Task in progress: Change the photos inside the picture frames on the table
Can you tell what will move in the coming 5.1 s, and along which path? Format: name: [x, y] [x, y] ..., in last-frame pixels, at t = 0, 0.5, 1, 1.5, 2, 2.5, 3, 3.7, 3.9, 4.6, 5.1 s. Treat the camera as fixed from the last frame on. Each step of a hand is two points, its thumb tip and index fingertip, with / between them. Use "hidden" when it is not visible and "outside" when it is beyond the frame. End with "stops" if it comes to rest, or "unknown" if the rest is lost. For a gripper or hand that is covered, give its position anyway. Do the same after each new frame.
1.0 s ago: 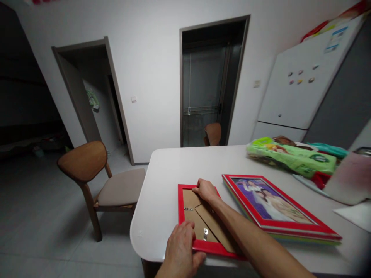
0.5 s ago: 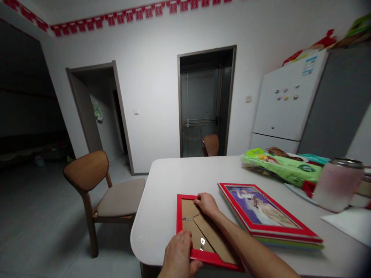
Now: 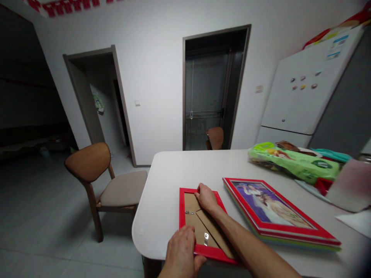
red picture frame: [206, 224] [204, 221] [209, 207] [278, 191] [278, 197] [215, 176] [193, 170] [201, 170] [201, 170] [196, 170] [195, 177]
red picture frame: [270, 206] [270, 206] [270, 206] [270, 206] [289, 226] [211, 195] [194, 185] [193, 172] stops
green picture frame: [290, 243] [290, 243] [290, 243] [290, 243] [294, 237] [213, 201] [195, 189] [199, 189] stops
brown frame backing board: [203, 222] [204, 220] [204, 196] hidden hidden hidden hidden hidden hidden hidden hidden
photo of couple with red dress: hidden hidden hidden [280, 190] [280, 196] [215, 176] [193, 169] [197, 168] [199, 167] [194, 168] [196, 176]
left hand: [202, 262]/[194, 229] [207, 258]/[204, 229] [214, 223]/[210, 216] [275, 211]/[266, 209] [270, 214]/[253, 203] [206, 184]/[203, 182] [181, 180]/[177, 180] [223, 173]/[196, 142] [208, 169]/[197, 159] [181, 158]/[192, 176] [192, 184]/[193, 184]
right hand: [197, 193]/[197, 192] [218, 200]/[215, 196] [217, 211]/[206, 205] [296, 190]/[286, 184] [309, 200]/[300, 203] [235, 186]/[233, 186] [213, 175]/[211, 175] [217, 169]/[225, 139] [216, 167]/[210, 158] [198, 162]/[200, 174] [198, 192]/[196, 184]

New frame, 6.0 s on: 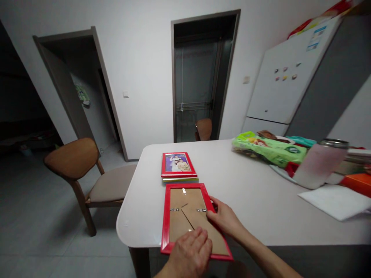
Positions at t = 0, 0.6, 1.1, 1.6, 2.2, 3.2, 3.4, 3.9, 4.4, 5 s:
red picture frame: [190, 218] [194, 208] [191, 207] [188, 208] [190, 214] [197, 226] [197, 226] [189, 211] [202, 212] [201, 213]
brown frame backing board: [191, 218] [207, 210] [196, 206] [192, 206] [189, 211] [183, 203] [177, 196] [144, 211] [141, 209] [141, 209]
photo of couple with red dress: hidden hidden hidden hidden hidden hidden hidden [189, 210] [195, 206] [164, 212]
left hand: [209, 252]/[214, 241] [208, 244]/[216, 232] unknown
right hand: [207, 210]/[201, 197] [203, 197]/[200, 198] [177, 207]/[178, 205] [176, 198]/[176, 198] [184, 189]/[184, 192] [190, 205]/[187, 199] [182, 199]/[179, 187] [208, 205]/[205, 193] [208, 197]/[210, 180] [214, 201]/[210, 192]

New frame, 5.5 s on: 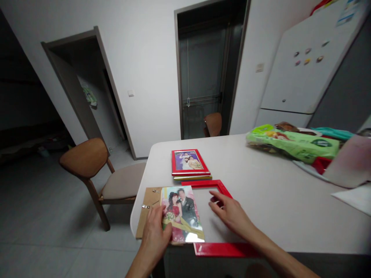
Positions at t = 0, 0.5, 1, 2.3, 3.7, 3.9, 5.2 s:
red picture frame: [216, 216] [216, 216] [216, 216] [213, 213] [222, 217] [222, 217] [209, 211]
brown frame backing board: [152, 210] [152, 210] [152, 210] [152, 210] [170, 216] [201, 219] [211, 211]
photo of couple with red dress: [181, 214] [177, 193] [221, 207] [212, 210] [222, 212] [222, 212] hidden
left hand: [167, 225]/[169, 208] [174, 212]/[174, 196] [187, 213]/[183, 198] [217, 254]/[204, 221] [170, 244]/[170, 224] [207, 253]/[203, 227] [212, 259]/[205, 239]
right hand: [210, 202]/[208, 192] [189, 188]/[185, 184] [228, 196]/[218, 183] [217, 198]/[220, 193] [184, 227]/[178, 208] [221, 226]/[208, 209] [225, 207]/[219, 204]

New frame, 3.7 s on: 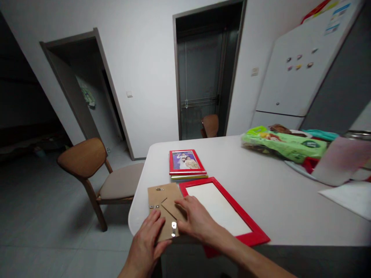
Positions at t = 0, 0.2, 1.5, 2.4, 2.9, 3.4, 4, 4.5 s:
red picture frame: [219, 212] [219, 212] [204, 208] [202, 208] [202, 209] [202, 210] stops
brown frame backing board: [167, 210] [196, 213] [205, 207] [202, 206] [202, 206] [202, 207] [199, 209] [200, 211]
left hand: [167, 240]/[167, 220] [202, 248]/[199, 223] [207, 253]/[201, 235] [204, 252]/[200, 234] [204, 252]/[200, 233] [202, 253]/[198, 236] [204, 256]/[199, 236] [203, 259]/[198, 227]
right hand: [181, 223]/[175, 205] [216, 222]/[204, 206] [220, 204]/[215, 202] [211, 228]/[206, 229] [212, 247]/[203, 234] [194, 211]/[187, 209] [185, 202]/[186, 206] [192, 185]/[194, 187]

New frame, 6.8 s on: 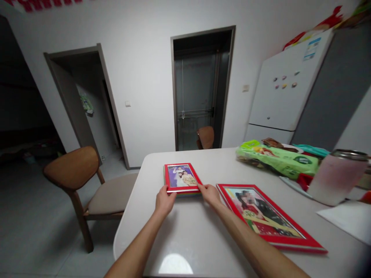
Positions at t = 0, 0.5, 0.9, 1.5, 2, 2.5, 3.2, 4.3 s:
red picture frame: [181, 177] [212, 195] [210, 251] [189, 236] stops
brown frame backing board: hidden hidden [209, 262] [185, 240] [183, 237] [185, 238] [180, 238] [180, 240]
purple wedding photo: [181, 176] [207, 195] hidden hidden hidden hidden hidden hidden
left hand: [174, 192]/[170, 185] [194, 199]/[190, 188] [191, 228]/[186, 206] [168, 235]/[163, 211] stops
right hand: [198, 183]/[198, 189] [230, 204]/[226, 191] outside [174, 275]/[163, 262] [208, 235]/[202, 230] [199, 219]/[196, 219] [177, 210]/[179, 212] [192, 243]/[187, 225]

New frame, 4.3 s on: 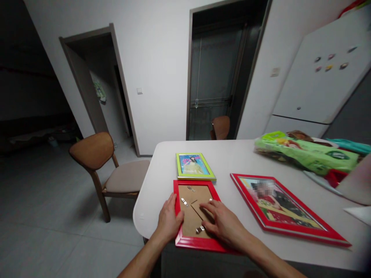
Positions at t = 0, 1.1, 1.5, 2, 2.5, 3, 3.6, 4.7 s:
red picture frame: [202, 214] [207, 216] [217, 214] [213, 211] [214, 217] stops
brown frame backing board: [201, 212] [163, 211] [163, 211] [153, 210] stops
purple wedding photo: hidden [206, 214] [214, 211] [202, 189] [182, 211] [183, 211] [185, 206] [214, 213]
left hand: [181, 211]/[177, 193] [150, 201]/[147, 194] [154, 200]/[151, 191] [211, 199]/[199, 175] [161, 209]/[159, 193] [163, 211]/[165, 197] [184, 237]/[186, 207] [203, 239]/[196, 210]
right hand: [206, 220]/[201, 205] [223, 207]/[220, 195] [229, 204]/[230, 188] [220, 195]/[223, 181] [228, 202]/[228, 194] [212, 204]/[211, 194] [193, 199]/[188, 193] [219, 199]/[212, 195]

